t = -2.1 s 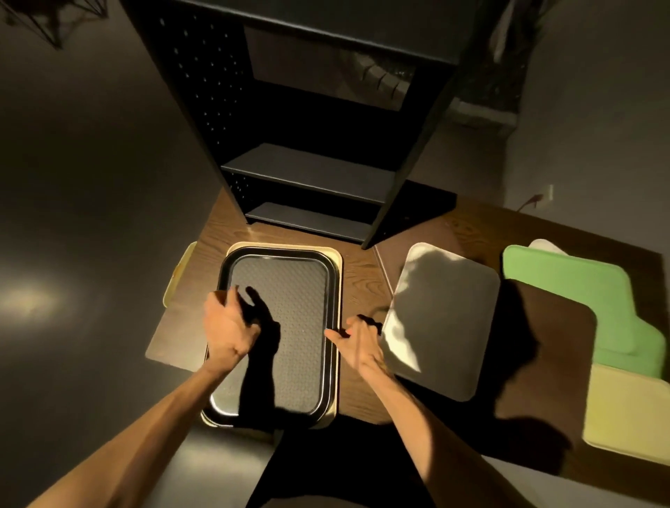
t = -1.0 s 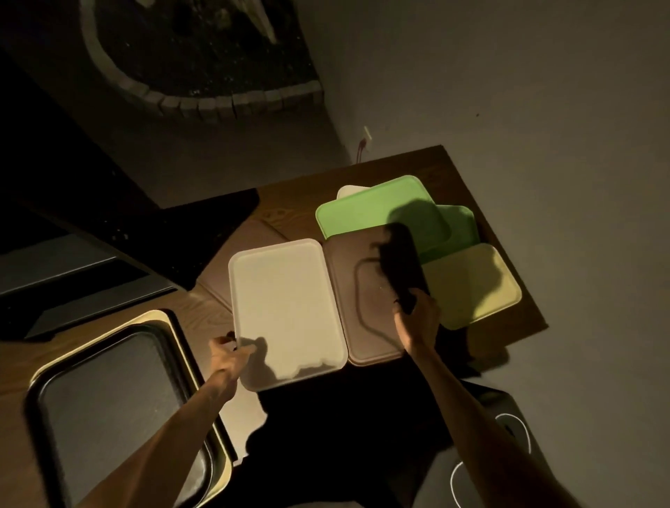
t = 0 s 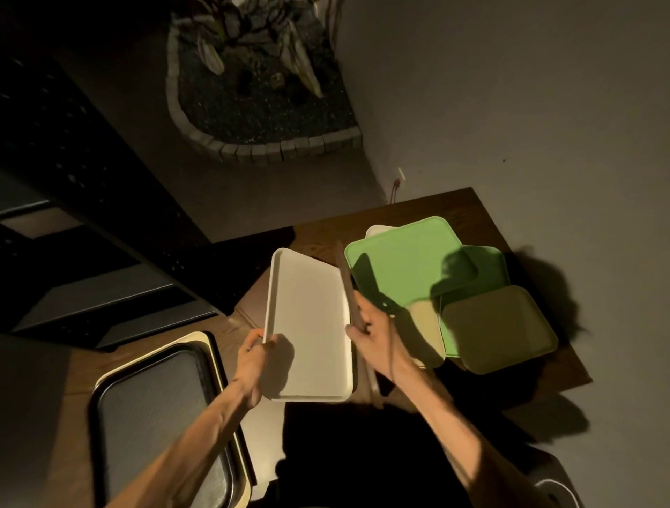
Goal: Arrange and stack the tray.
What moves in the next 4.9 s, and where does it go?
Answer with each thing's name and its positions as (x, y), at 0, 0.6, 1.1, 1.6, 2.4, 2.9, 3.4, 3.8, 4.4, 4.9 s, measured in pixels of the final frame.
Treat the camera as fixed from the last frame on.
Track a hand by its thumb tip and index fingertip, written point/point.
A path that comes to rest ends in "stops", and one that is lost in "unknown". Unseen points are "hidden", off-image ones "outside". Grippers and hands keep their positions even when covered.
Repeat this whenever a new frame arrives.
white tray: (309, 328) (276, 331) (285, 318) (285, 305) hidden hidden hidden hidden hidden hidden
brown tray: (356, 317) (343, 342) (343, 323) (337, 325) (322, 330) (311, 333) hidden hidden hidden hidden
green tray: (410, 264) (410, 264) (410, 264) (410, 264) (410, 264) (427, 265) (329, 333) (318, 332) (331, 324) (361, 321)
left hand: (273, 339)/(279, 337) (277, 341)/(295, 343) (287, 333)/(314, 339) (298, 324)/(308, 323) (285, 331)/(284, 348) (277, 334)/(280, 347) (292, 327)/(295, 343) (291, 351)/(292, 356) (300, 348)/(293, 346) (272, 349)/(274, 353)
right hand: (347, 329)/(345, 291) (295, 353)/(290, 333) (348, 323)/(389, 300) (382, 309)/(378, 317) (404, 291)/(403, 305) (455, 302)/(448, 299) (375, 334)/(374, 317) (361, 329)/(368, 316) (375, 314)/(380, 326) (411, 297)/(428, 300)

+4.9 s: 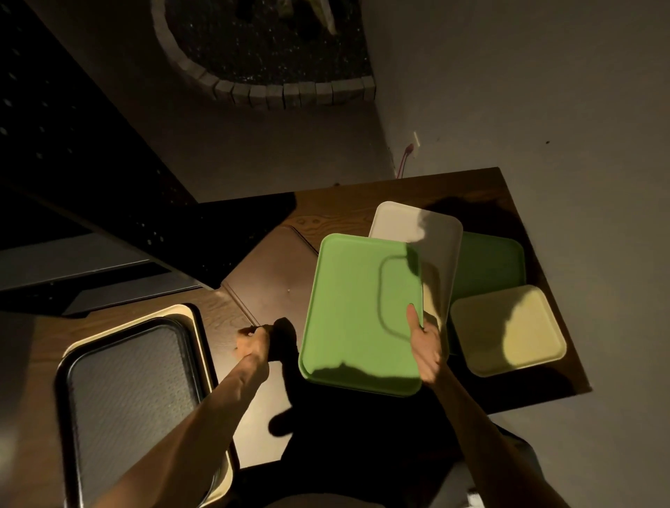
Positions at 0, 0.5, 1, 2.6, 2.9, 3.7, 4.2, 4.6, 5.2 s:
green tray: (364, 313) (369, 324) (380, 302) (364, 285) (357, 265) hidden hidden hidden hidden
brown tray: (278, 288) (286, 281) (272, 283) (308, 344) (315, 340) (281, 339) (281, 334) (283, 329) (283, 329)
left hand: (263, 332)/(265, 334) (291, 311)/(280, 321) (272, 283)/(261, 286) (317, 353)/(319, 336) (268, 357)/(257, 348) (235, 379)/(233, 364) (226, 379)/(223, 342) (253, 365)/(239, 325) (376, 307)/(359, 289)
right hand: (426, 296)/(441, 297) (412, 310)/(422, 308) (434, 312)/(442, 297) (340, 343)/(368, 330) (354, 331)/(365, 330) (330, 346)/(332, 349) (337, 348)/(338, 343) (342, 323)/(347, 326) (499, 344)/(527, 371)

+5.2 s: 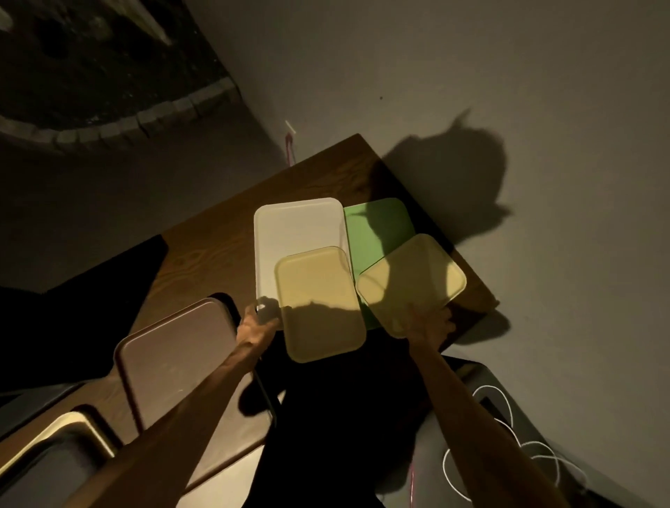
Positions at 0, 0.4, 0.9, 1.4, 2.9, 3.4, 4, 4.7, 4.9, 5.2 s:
small yellow tray: (411, 285) (418, 287) (351, 290) (313, 290) (311, 283) (301, 292) (311, 292) (325, 293) (313, 297) (251, 349)
small yellow tray: (319, 304) (320, 303) (298, 297) (271, 296) hidden hidden hidden hidden hidden hidden
white tray: (299, 237) (299, 237) (299, 237) (299, 237) (384, 265) (360, 263) (308, 298) (317, 295) (308, 298) (258, 345)
left hand: (281, 319)/(262, 307) (289, 320)/(270, 334) (287, 320)/(291, 318) (281, 320)/(281, 316) (292, 317)/(295, 300) (280, 328)/(281, 310) (291, 328)/(294, 314) (296, 301)/(272, 303) (283, 304)/(250, 305) (214, 364)/(206, 366)
right hand: (406, 302)/(439, 314) (433, 318)/(433, 320) (390, 295)/(386, 289) (354, 301)/(354, 290) (436, 273)/(436, 266) (395, 293)/(401, 275) (357, 313)/(361, 300) (354, 292)/(363, 296) (347, 301)/(355, 300) (280, 340)/(302, 318)

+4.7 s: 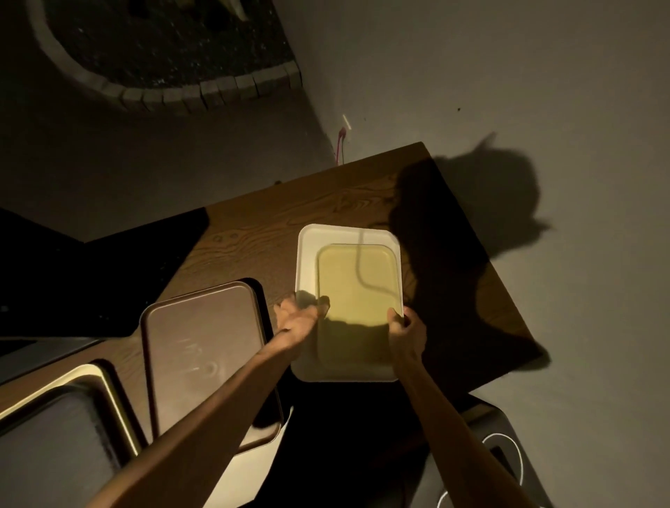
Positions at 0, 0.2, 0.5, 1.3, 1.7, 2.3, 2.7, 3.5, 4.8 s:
small yellow tray: (358, 304) (346, 306) (276, 347) (205, 385) (199, 384) (173, 431) outside outside outside
white tray: (348, 303) (336, 308) (264, 360) (180, 408) (170, 408) (120, 483) outside outside outside
left hand: (327, 306)/(300, 301) (314, 306)/(279, 299) (235, 353)/(227, 354) (165, 398)/(162, 398) (159, 398)/(146, 387) (128, 459)/(117, 430) outside outside outside
right hand: (388, 309)/(395, 314) (380, 318)/(388, 317) (306, 345)/(331, 325) (251, 372)/(273, 347) (234, 375)/(265, 351) (219, 408)/(234, 388) (79, 504)/(167, 434) outside/(93, 461) (73, 507)/(124, 458)

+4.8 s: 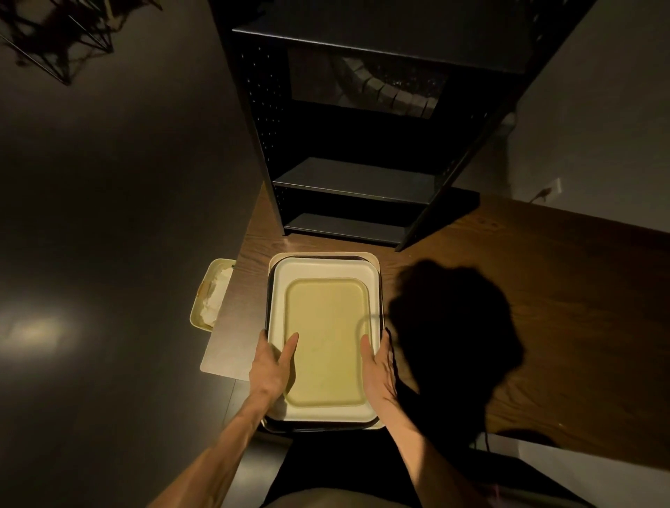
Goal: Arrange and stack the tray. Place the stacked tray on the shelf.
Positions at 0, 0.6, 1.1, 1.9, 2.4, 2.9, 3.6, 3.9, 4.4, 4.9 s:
small yellow tray: (327, 341) (346, 339) (346, 342) (384, 149) outside outside outside outside stops
white tray: (325, 339) (347, 341) (355, 290) stops
left hand: (297, 332)/(270, 334) (319, 331)/(289, 328) (310, 352)/(311, 351) (302, 159)/(306, 115) outside outside outside outside (298, 295)/(321, 284) (297, 359)/(285, 344)
right hand: (363, 339)/(387, 331) (380, 339)/(400, 335) (384, 360)/(393, 346) (482, 214)/(513, 112) outside (470, 33)/(465, 28) (465, 13)/(458, 36) (446, 1)/outside (404, 287)/(396, 274) (379, 358)/(390, 350)

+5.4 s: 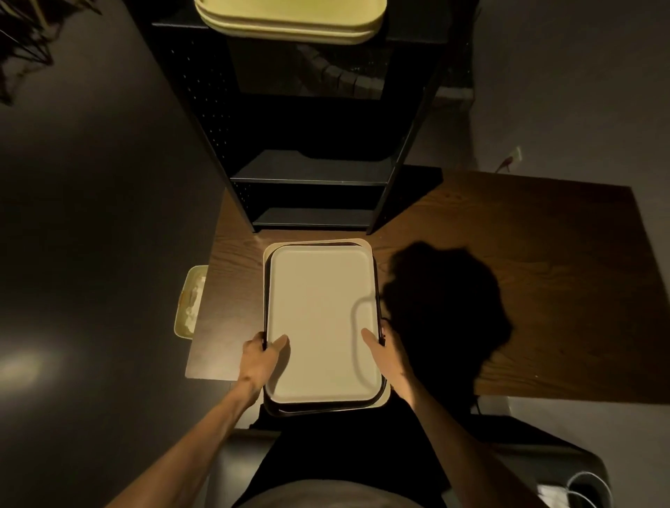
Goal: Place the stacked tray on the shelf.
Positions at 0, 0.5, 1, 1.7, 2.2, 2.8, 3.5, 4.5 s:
small yellow tray: (293, 9) (293, 9) (293, 9) (293, 9) (293, 9) (293, 9) outside outside
small yellow tray: (291, 37) (291, 37) (291, 37) (291, 37) (291, 37) hidden hidden outside
white tray: (323, 323) (312, 318) (320, 310) (332, 309) (305, 366) (170, 326) outside outside
left hand: (285, 336)/(277, 342) (284, 336)/(271, 339) (278, 334)/(279, 339) (276, 316)/(271, 325) (242, 310)/(269, 285) (90, 253)/(152, 202) outside/(37, 135) outside
right hand: (361, 329)/(370, 325) (349, 318)/(373, 326) (348, 320)/(370, 314) (345, 291)/(368, 279) (348, 259)/(345, 251) outside/(361, 44) outside outside

